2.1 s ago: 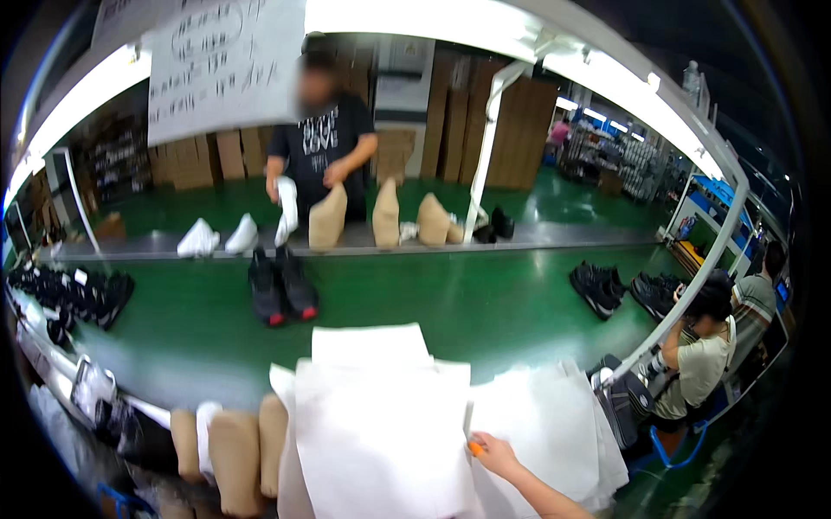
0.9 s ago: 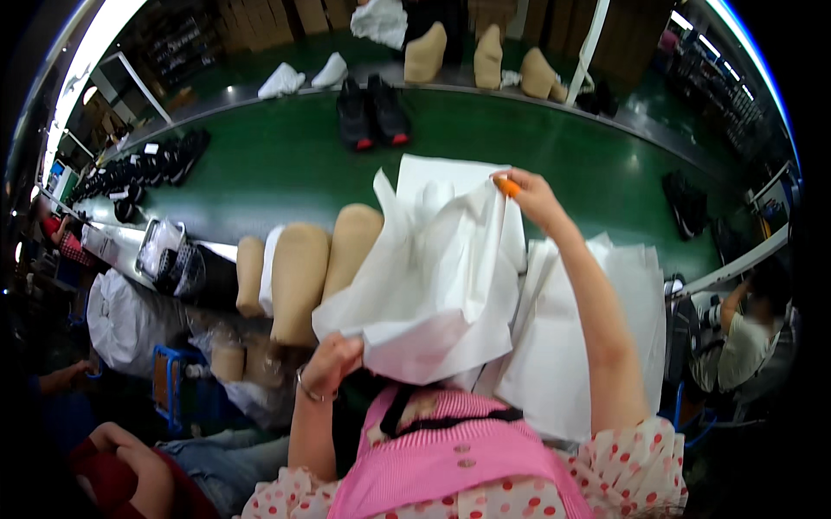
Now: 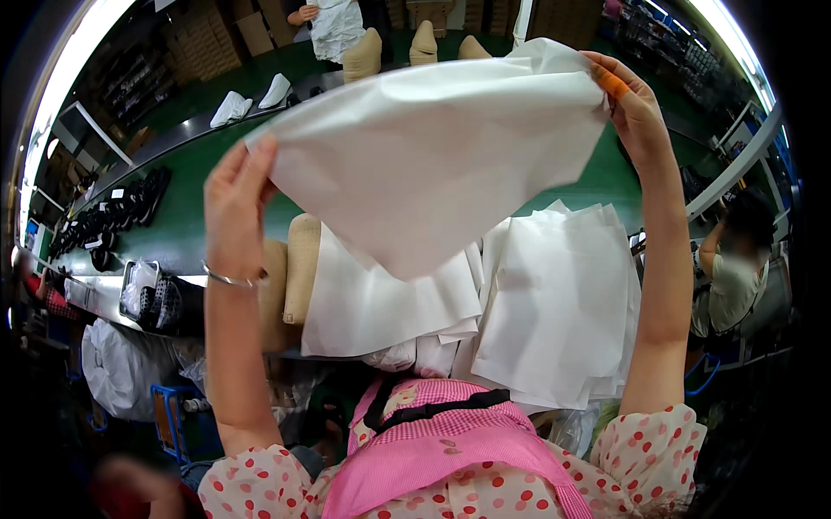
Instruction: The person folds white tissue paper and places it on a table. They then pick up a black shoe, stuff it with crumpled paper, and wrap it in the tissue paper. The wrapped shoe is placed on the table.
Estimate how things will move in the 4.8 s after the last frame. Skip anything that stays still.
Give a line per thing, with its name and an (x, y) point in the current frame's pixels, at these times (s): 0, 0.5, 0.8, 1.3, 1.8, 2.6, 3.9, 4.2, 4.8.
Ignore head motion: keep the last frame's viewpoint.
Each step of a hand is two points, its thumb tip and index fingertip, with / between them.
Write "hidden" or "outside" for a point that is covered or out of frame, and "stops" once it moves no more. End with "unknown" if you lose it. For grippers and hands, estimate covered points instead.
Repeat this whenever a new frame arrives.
white tissue paper sheet: (422, 156) (448, 188) (468, 180) (531, 206) (562, 268) (579, 304) (566, 306) (565, 296) (549, 305)
left hand: (264, 140)/(280, 138) (295, 92)/(299, 93) (313, 88)/(328, 74) (431, 85)/(417, 69) (550, 268)/(601, 236) (503, 191)/(517, 193) (500, 245)/(519, 248) (503, 244)/(513, 219) (507, 256)/(511, 234)
right hand: (595, 77)/(582, 62) (624, 158)/(609, 125) (648, 183)/(632, 164) (660, 278)/(672, 272) (627, 321)/(639, 311) (668, 312)/(673, 306) (509, 386)/(513, 371) (509, 380)/(513, 366) (538, 379)/(538, 376)

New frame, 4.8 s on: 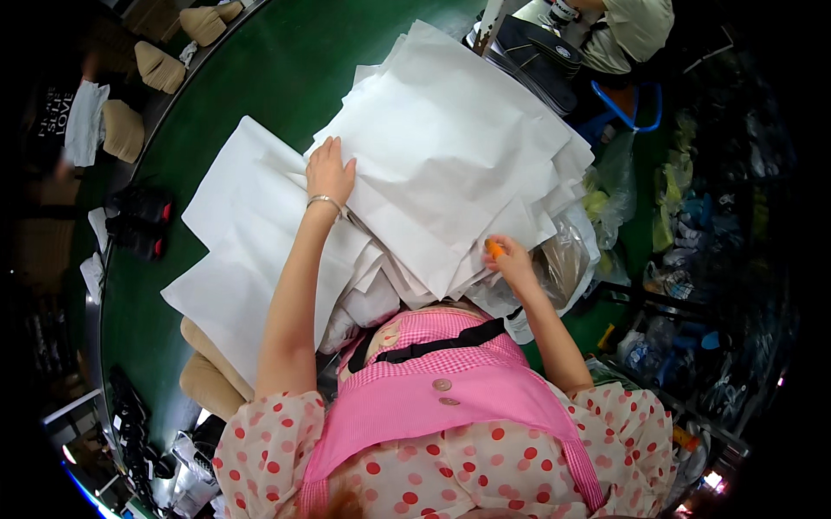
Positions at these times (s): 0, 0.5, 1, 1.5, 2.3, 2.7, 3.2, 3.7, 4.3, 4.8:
white tissue paper sheet: (435, 169) (428, 182) (383, 208) (405, 236) (553, 141) (461, 181) (434, 167) stops
left hand: (351, 162)/(335, 138) (333, 139)/(327, 132) (268, 140)/(278, 122) (256, 178)/(264, 152) outside (298, 82)/(310, 69) (324, 171)/(345, 152) (419, 228)/(417, 191) (426, 237)/(413, 214) (444, 257)/(408, 246)
right hand: (485, 247)/(484, 239) (459, 266)/(453, 266) (462, 315)/(448, 305) (586, 276)/(562, 238) (712, 252)/(726, 239) (557, 346)/(573, 346) (441, 296)/(434, 283) (530, 199)/(527, 197) (525, 188)/(528, 178) (421, 188)/(408, 166)

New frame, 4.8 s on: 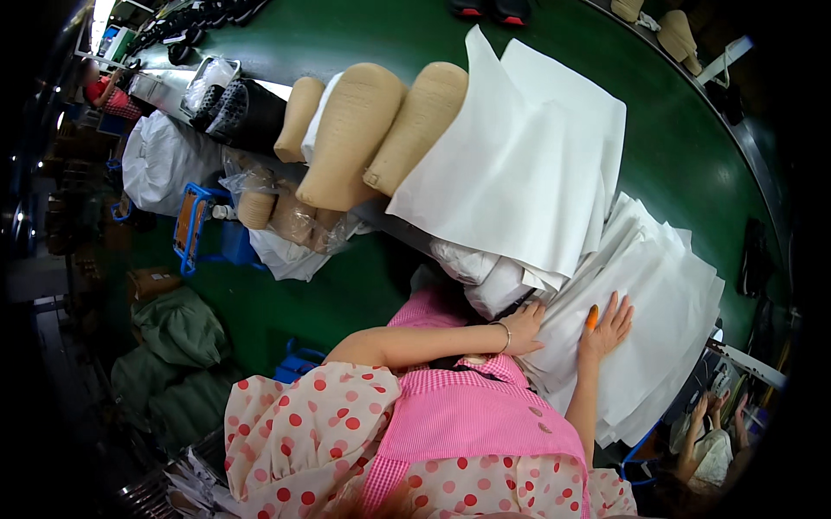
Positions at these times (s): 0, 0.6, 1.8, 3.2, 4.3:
white tissue paper sheet: (513, 175) (513, 175) (661, 323) (576, 245) (623, 262)
left hand: (536, 344)/(539, 303) (449, 189)/(427, 151) (586, 158)/(627, 110) (467, 209)/(480, 171) (571, 131)/(588, 105)
right hand: (596, 307)/(616, 292) (599, 309)/(618, 295) (655, 416)/(654, 408) (630, 374)/(639, 355) (659, 388)/(692, 391)

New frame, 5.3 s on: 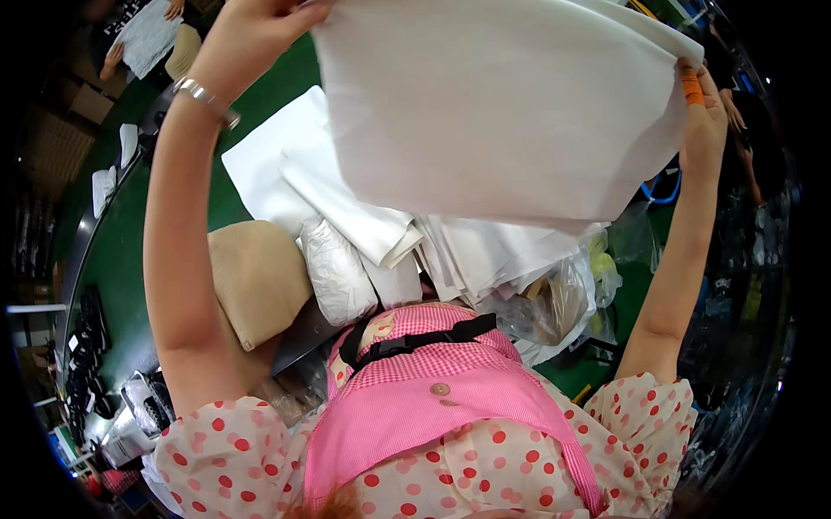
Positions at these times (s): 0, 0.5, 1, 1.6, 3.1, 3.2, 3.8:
white tissue paper sheet: (500, 110) (673, 148) (516, 171) (492, 168) stops
white tissue paper sheet: (357, 214) (357, 214) (357, 214) (357, 214) (312, 177) (307, 180) (328, 169)
left hand: (324, 1)/outside (506, 1)/outside (394, 151)/(404, 145) (478, 204)/(478, 168) (284, 196)/(294, 188) (268, 194)/(281, 184) (294, 250)/(297, 234)
right hand: (699, 91)/(697, 63) (753, 303)/(766, 288) (501, 294)/(496, 278) (568, 265)/(578, 247) (451, 239)/(445, 217) (446, 236)/(439, 216) (379, 194)/(357, 206)

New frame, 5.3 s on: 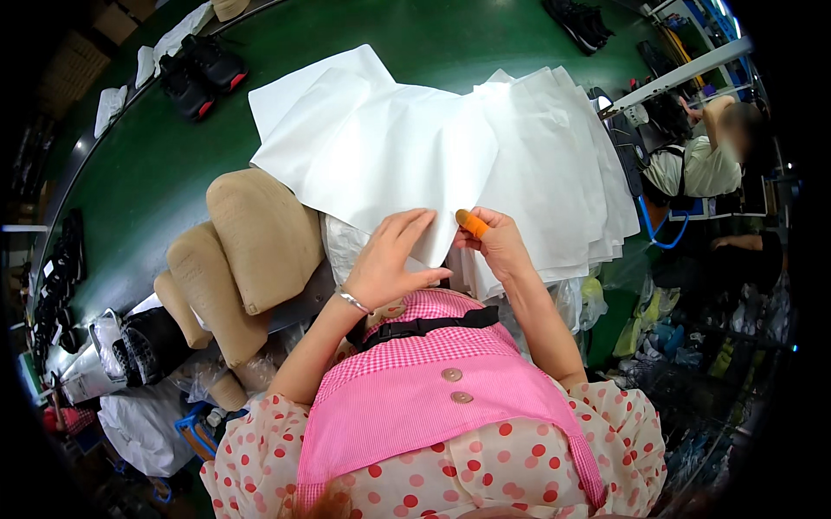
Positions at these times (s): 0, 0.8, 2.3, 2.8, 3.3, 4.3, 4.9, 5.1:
white tissue paper sheet: (396, 156) (409, 161) (581, 7) (324, 20) (344, 84) (457, 54) (531, 38) (511, 56)
left hand: (440, 272)/(431, 212) (334, 148)/(340, 148) (403, 109)/(402, 51) outside (258, 64)/(269, 55) (255, 67)/(299, 74) (412, 88)/(430, 90) (407, 106)/(428, 107)
right hand: (464, 215)/(458, 221) (504, 190)/(501, 188) unknown

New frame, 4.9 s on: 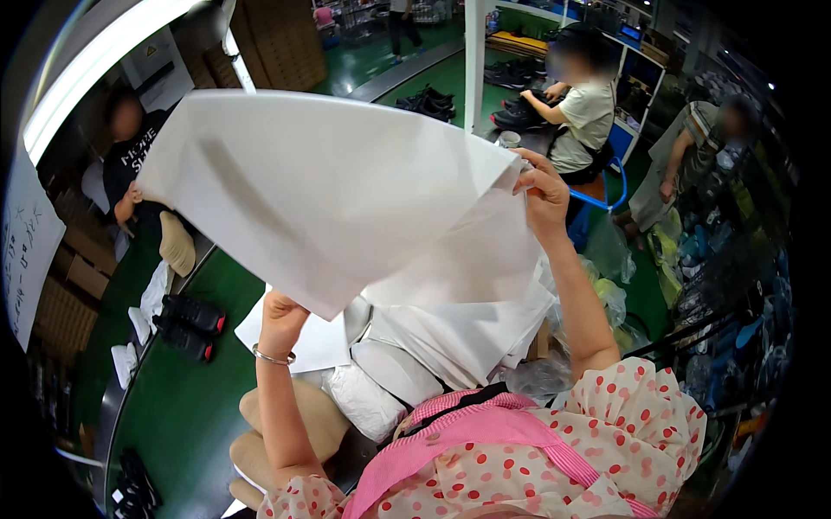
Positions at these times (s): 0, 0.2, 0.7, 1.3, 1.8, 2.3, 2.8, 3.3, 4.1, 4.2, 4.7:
white tissue paper sheet: (364, 201) (359, 226) (417, 320) (356, 289) (417, 179) (469, 269) (441, 283) stops
white tissue paper sheet: (322, 344) (322, 344) (322, 344) (322, 344) (322, 344) (322, 344) (322, 344) (322, 344) (313, 308) (310, 309) (297, 281)
left hand: (311, 303)/(316, 302) (317, 313)/(326, 308) (358, 284)/(358, 273) (272, 231)/(275, 217) (324, 172)/(328, 165) (388, 307)/(392, 302) (427, 326)/(421, 298) (417, 312)/(404, 288) (307, 340)/(290, 352) (297, 336)/(288, 344) (384, 331)/(377, 309)
right hand: (527, 192)/(517, 186) (537, 176)/(525, 172) (490, 160)/(493, 150) (430, 218)/(425, 147) (540, 134)/(511, 114) (471, 352)/(456, 338) (447, 347)/(439, 327) (442, 289)/(438, 267) (448, 280)/(440, 263) (446, 279)/(438, 264) (388, 293)/(388, 294)

